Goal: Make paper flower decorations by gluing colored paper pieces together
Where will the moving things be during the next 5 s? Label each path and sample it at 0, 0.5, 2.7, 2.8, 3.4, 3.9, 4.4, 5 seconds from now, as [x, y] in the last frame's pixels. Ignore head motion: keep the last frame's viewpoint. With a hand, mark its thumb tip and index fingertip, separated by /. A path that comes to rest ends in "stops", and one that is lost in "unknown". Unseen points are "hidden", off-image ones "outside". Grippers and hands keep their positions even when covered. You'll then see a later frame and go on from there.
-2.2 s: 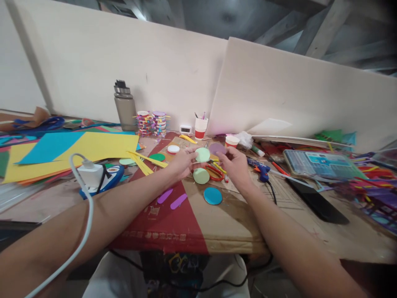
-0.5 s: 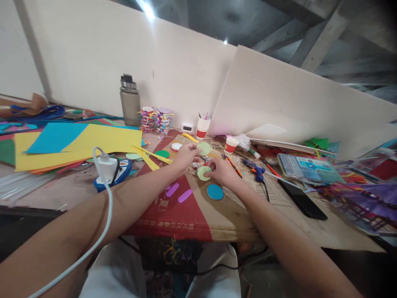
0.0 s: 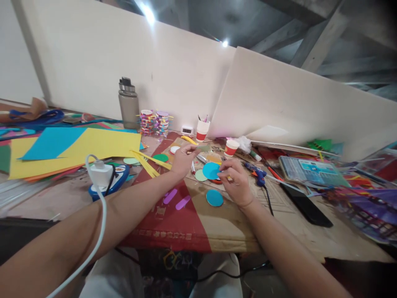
green and blue paper circle: [211, 171] [217, 168] [221, 176] stops
blue hot glue gun: [259, 174] [259, 174] hidden [274, 151] [226, 155] stops
left hand: [200, 149]/[201, 149] [204, 155]/[209, 155] [201, 154]/[202, 151] [200, 154]/[202, 151] [198, 156]/[202, 150] [204, 157]/[207, 155] [201, 154]/[205, 150] [203, 156]/[207, 150]

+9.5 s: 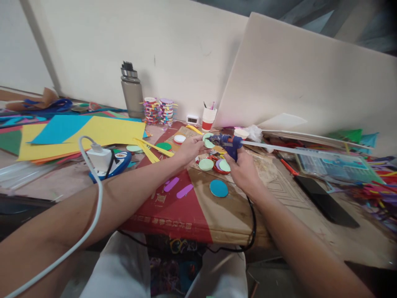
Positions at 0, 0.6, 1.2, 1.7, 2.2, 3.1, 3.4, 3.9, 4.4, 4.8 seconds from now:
green and blue paper circle: [208, 141] [207, 140] [204, 136] [208, 141] [205, 136] [205, 139] [199, 135] [200, 135] [209, 142] [207, 140]
green and blue paper circle: [206, 164] [206, 164] [206, 164] [206, 164] [206, 164] [206, 164] [206, 164] [213, 153] [213, 144] [210, 141]
blue hot glue gun: [231, 143] [230, 144] [230, 144] [230, 144] [233, 144] [268, 158] [270, 163] stops
left hand: [211, 143]/[216, 140] [207, 143]/[212, 138] [204, 141]/[209, 135] [209, 145]/[213, 140] [205, 140]/[209, 132] [203, 143]/[206, 134] [198, 138]/[201, 132] [199, 139]/[202, 132] [211, 148]/[214, 143] [205, 145]/[208, 139]
right hand: [226, 154]/[226, 146] [226, 154]/[226, 146] [227, 155]/[225, 147] [226, 154]/[225, 145] [228, 154]/[228, 146] [267, 159]/[272, 158] [229, 155]/[231, 153] [217, 151]/[214, 151] [220, 145]/[213, 144] [218, 147]/[210, 144]

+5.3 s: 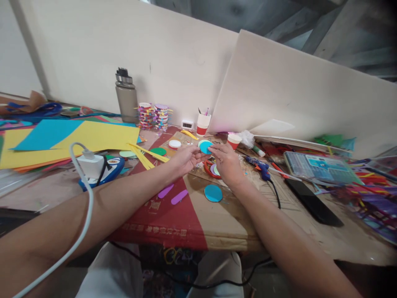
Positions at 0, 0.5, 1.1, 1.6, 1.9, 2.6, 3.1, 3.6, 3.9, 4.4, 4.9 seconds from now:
green and blue paper circle: [203, 146] [205, 151] [206, 150] [204, 146] [204, 147] [210, 152] [208, 154] [212, 153] [213, 155] [214, 159] [218, 164]
green and blue paper circle: [207, 147] [216, 144] [209, 149] [205, 146] [204, 146] [210, 151] [208, 153] [212, 153] [213, 155] [214, 159] [218, 164]
left hand: [202, 150]/[205, 145] [203, 151]/[208, 149] [204, 153]/[207, 149] [201, 147]/[203, 144] [206, 145]/[207, 145] [211, 151]/[212, 152] [214, 156]/[210, 156] [215, 155]/[209, 156] [218, 158]/[214, 158] [217, 159]/[213, 163] [217, 157]/[210, 167]
right hand: [214, 153]/[205, 151] [222, 145]/[218, 145] [217, 148]/[211, 145] [213, 154]/[203, 148] [212, 153]/[204, 147] [213, 150]/[216, 156] [211, 150]/[211, 154] [214, 148]/[215, 152] [214, 149]/[216, 154] [213, 153]/[214, 156] [216, 160]/[220, 163]

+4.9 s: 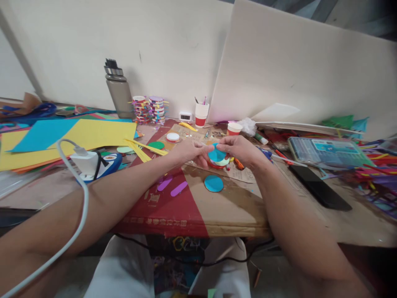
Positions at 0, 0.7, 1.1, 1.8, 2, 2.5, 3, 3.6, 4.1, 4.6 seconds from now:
green and blue paper circle: [216, 154] [214, 183] stops
green and blue paper circle: [216, 154] [214, 183] stops
green and blue paper circle: [222, 161] [220, 157] [217, 149] [215, 136] [210, 144] [218, 136] [218, 138] [204, 147] stops
purple paper circle: [213, 159] [213, 159] [210, 152] [206, 142] [201, 142] [207, 138] [205, 138] [206, 139] [201, 137] [203, 137]
left hand: [215, 146]/[209, 157] [204, 137]/[205, 147] [210, 144]/[210, 147] [205, 143]/[206, 141] [205, 144]/[202, 137] [207, 142]/[202, 141] [204, 138]/[200, 140] [207, 140]/[201, 145] [202, 140]/[198, 142] [202, 140]/[198, 143]
right hand: [213, 149]/[218, 153] [220, 163]/[217, 157] [215, 152]/[216, 149] [215, 140]/[213, 140] [213, 146]/[208, 143] [213, 140]/[214, 140] [217, 139]/[219, 139] [226, 135]/[224, 138] [260, 157]/[270, 154] [263, 155]/[264, 157]

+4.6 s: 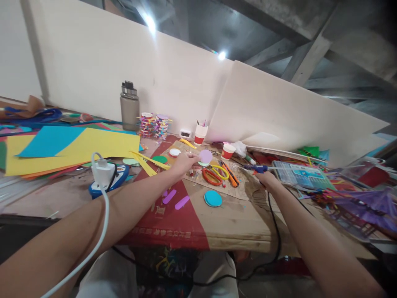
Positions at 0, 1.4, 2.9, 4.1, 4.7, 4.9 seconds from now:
blue hot glue gun: [259, 169] [221, 155] [222, 158] [227, 157] [226, 157] [223, 159]
right hand: [253, 175]/[254, 176] [218, 165]/[218, 158] [219, 166]/[218, 159] [222, 164]/[222, 159] [222, 165]/[221, 159] [219, 166]/[217, 160]

